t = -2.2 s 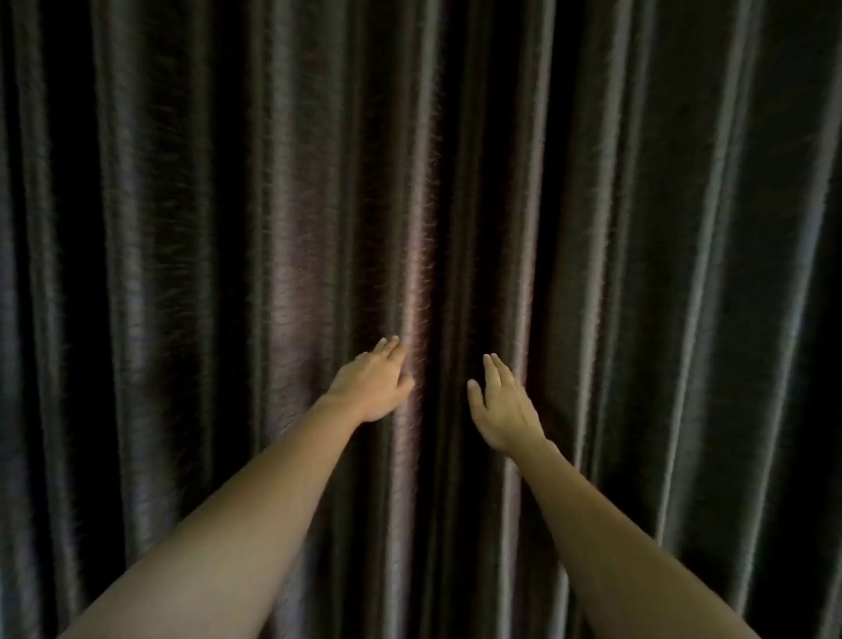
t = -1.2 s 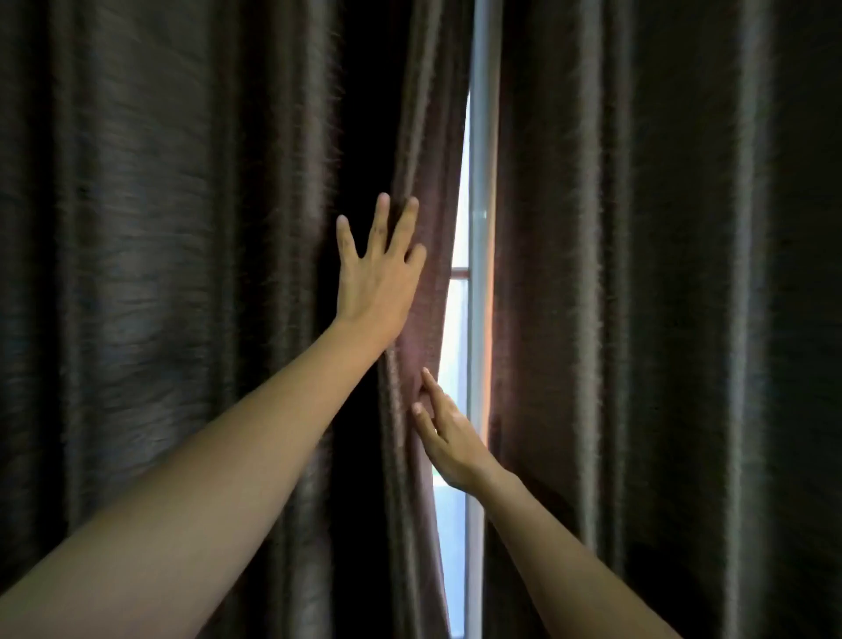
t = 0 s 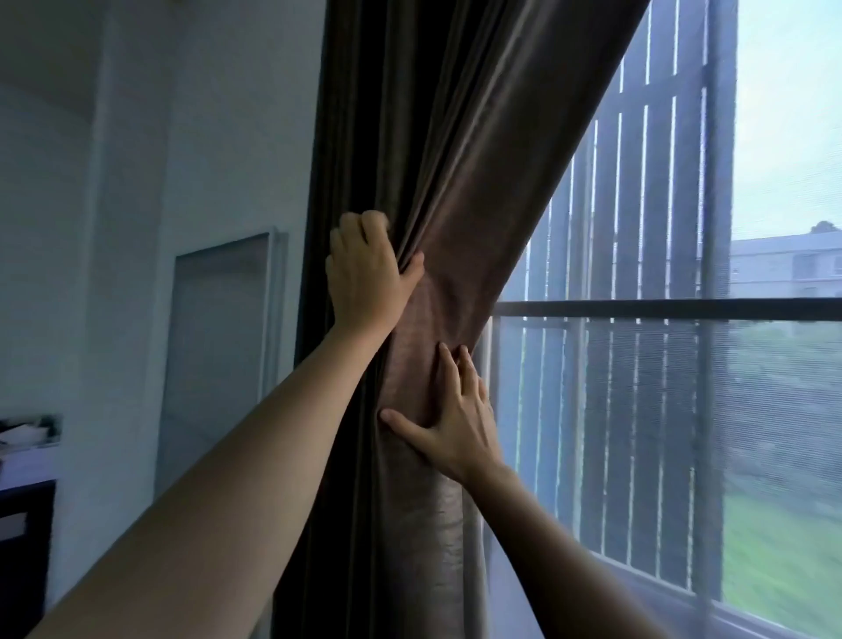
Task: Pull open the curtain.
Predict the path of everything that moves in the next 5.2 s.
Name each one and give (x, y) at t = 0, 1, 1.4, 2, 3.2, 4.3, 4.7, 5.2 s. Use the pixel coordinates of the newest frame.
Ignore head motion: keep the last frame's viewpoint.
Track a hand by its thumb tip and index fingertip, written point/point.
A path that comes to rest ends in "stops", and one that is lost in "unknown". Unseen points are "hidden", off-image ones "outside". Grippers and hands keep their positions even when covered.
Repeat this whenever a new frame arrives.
brown curtain panel: (414, 296) (339, 303) (362, 333) (447, 353) hidden hidden hidden hidden
left hand: (419, 252)/(380, 229) (317, 318)/(286, 297) (348, 335)/(374, 291) (718, 366)/(745, 287) unknown
right hand: (382, 412)/(443, 337) (301, 417)/(334, 350) (366, 433)/(379, 376) outside unknown

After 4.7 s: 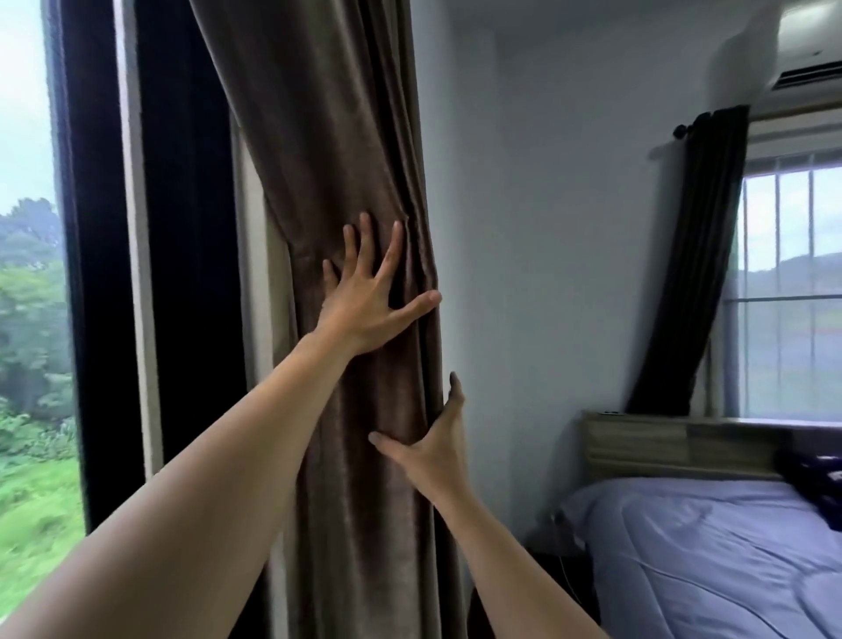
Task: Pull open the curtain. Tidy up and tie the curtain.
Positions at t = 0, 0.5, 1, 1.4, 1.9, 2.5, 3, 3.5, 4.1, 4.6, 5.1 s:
brown curtain panel: (368, 316) (392, 312) (413, 353) (413, 363) (370, 435) (382, 482) (432, 487) (460, 494) (395, 531) (405, 538) (421, 543)
left hand: (438, 297)/(398, 224) (448, 311)/(418, 249) (467, 326)/(417, 269) (444, 362)/(372, 326) (353, 549)/(307, 537) outside/(392, 619) (402, 629)/(427, 592) (380, 540)/(304, 517) outside outside outside
right hand: (364, 433)/(448, 367) (396, 406)/(450, 358) (458, 384)/(432, 382) (467, 393)/(390, 391) (440, 516)/(397, 487) (472, 566)/(378, 555) (513, 565)/(422, 556) (449, 565)/(440, 544) outside outside outside

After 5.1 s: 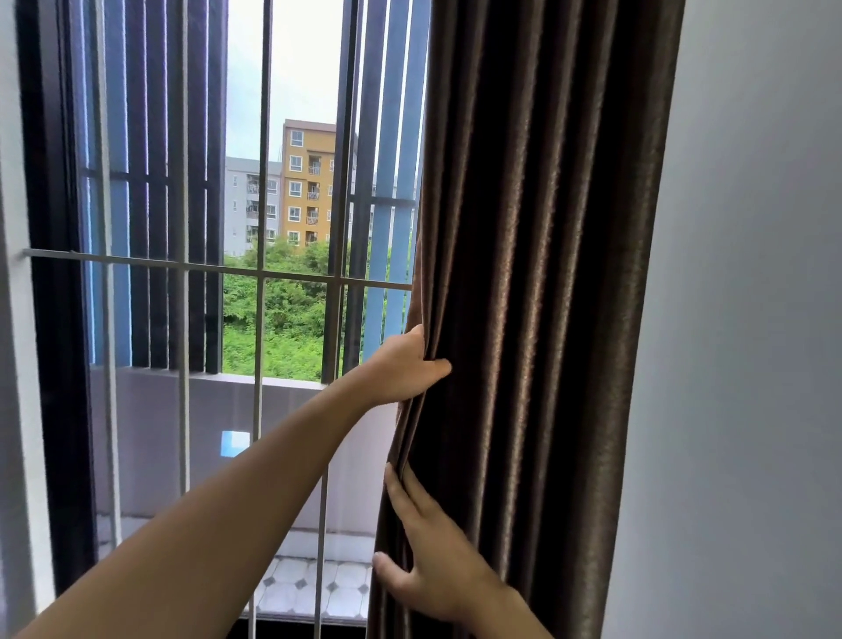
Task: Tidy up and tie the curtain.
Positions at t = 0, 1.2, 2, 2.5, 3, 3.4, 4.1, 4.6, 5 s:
brown curtain panel: (526, 316) (523, 310) (527, 338) (530, 325) (533, 360) (533, 359) (533, 375) (542, 359) (498, 354)
left hand: (447, 362)/(440, 354) (437, 368)/(446, 361) (448, 367)/(447, 378) (455, 368)/(454, 376) (500, 380)/(481, 385) (472, 382)/(461, 379) (488, 378)/(487, 381) (485, 381)/(476, 385) (485, 383)/(487, 342)
right hand: (369, 550)/(383, 457) (416, 503)/(426, 431) (489, 427)/(508, 398) (447, 489)/(451, 465) (449, 486)/(447, 465) (518, 411)/(563, 374) (473, 447)/(472, 442) (581, 398)/(662, 361) (503, 464)/(485, 403)

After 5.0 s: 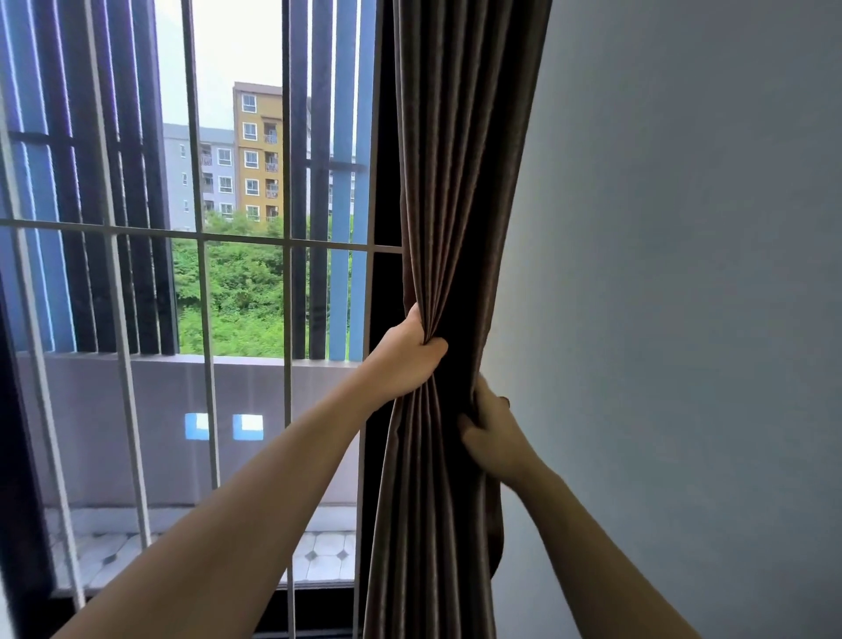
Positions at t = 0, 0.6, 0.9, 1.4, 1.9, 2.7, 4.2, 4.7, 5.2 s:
brown curtain panel: (454, 310) (445, 304) (468, 283) (470, 278) (476, 283) (447, 292) (459, 269) (457, 293) (460, 293)
left hand: (441, 339)/(444, 299) (454, 358)/(444, 323) (433, 367)/(448, 344) (427, 376)/(432, 349) (430, 365)/(436, 353) (403, 364)/(397, 380) (451, 383)/(438, 391) (436, 423)/(434, 391) (441, 445)/(431, 406)
right hand: (462, 419)/(443, 360) (420, 418)/(432, 381) (509, 325)/(491, 313) (520, 306)/(465, 325) (488, 332)/(485, 329) (498, 348)/(487, 351) unknown

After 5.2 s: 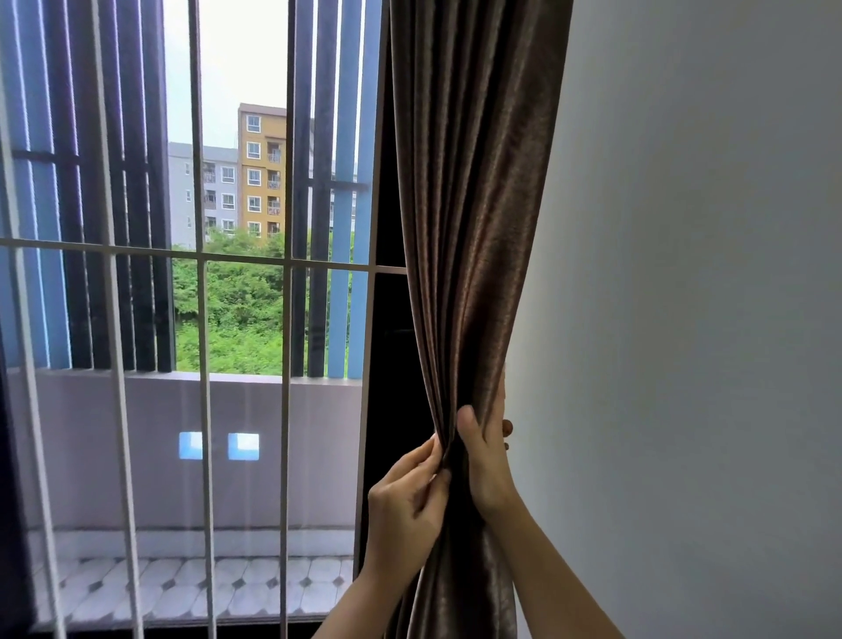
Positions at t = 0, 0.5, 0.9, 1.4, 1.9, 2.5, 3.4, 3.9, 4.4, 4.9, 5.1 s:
brown curtain panel: (463, 316) (471, 317) (508, 324) (612, 357) (585, 354) (478, 362) (471, 324) (476, 321) (464, 321) stops
brown fabric tieback strap: (503, 555) (503, 555) (503, 555) (503, 555) (497, 536) (415, 521) (481, 520) (502, 496) (541, 489) (522, 471) (529, 470)
left hand: (444, 474)/(433, 432) (462, 488)/(460, 462) (466, 503)/(464, 468) (483, 508)/(489, 520) (500, 497)/(493, 492) (471, 482)/(439, 497) (501, 486)/(481, 513) (506, 492)/(491, 481) (504, 452)/(440, 415) (493, 450)/(464, 434) (496, 453)/(463, 431)
right hand: (450, 402)/(489, 360) (417, 428)/(464, 376) (473, 434)/(480, 398) (577, 422)/(585, 403) (555, 415)/(553, 394) (452, 419)/(465, 380) (438, 358)/(465, 331) (446, 359)/(465, 338) (437, 361)/(454, 339) (506, 464)/(500, 445) (498, 445)/(505, 432)

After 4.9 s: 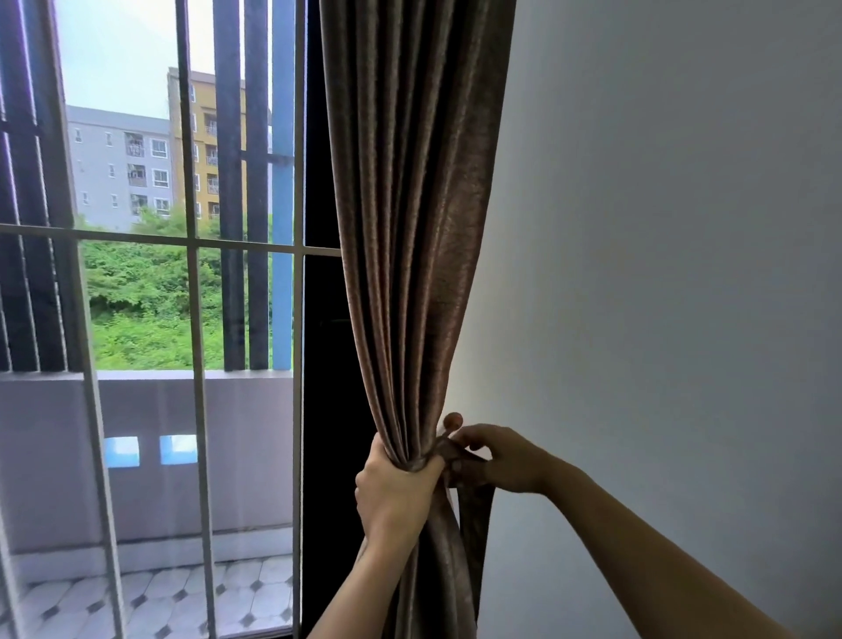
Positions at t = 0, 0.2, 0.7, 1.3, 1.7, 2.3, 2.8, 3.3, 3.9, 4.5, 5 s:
brown fabric tieback strap: (467, 481) (474, 480) (450, 471) (412, 497) (412, 501) (403, 500) (378, 468) (389, 480) (400, 471) (386, 460) (372, 461)
left hand: (440, 451)/(408, 434) (443, 453)/(408, 431) (444, 461)/(413, 429) (397, 473)/(407, 441) (398, 460)/(401, 419) (372, 464)/(370, 459) (294, 433)/(322, 432) (377, 453)/(365, 455) (370, 441)/(390, 434) (345, 423)/(351, 414) (330, 450)/(316, 463)
right hand: (455, 463)/(448, 442) (446, 443)/(454, 427) (446, 446)/(447, 423) (426, 431)/(406, 425) (432, 435)/(405, 439) (417, 452)/(399, 435) (380, 504)/(402, 431) (381, 512)/(406, 422) (386, 500)/(410, 426) (382, 475)/(405, 412) (380, 468)/(410, 427)

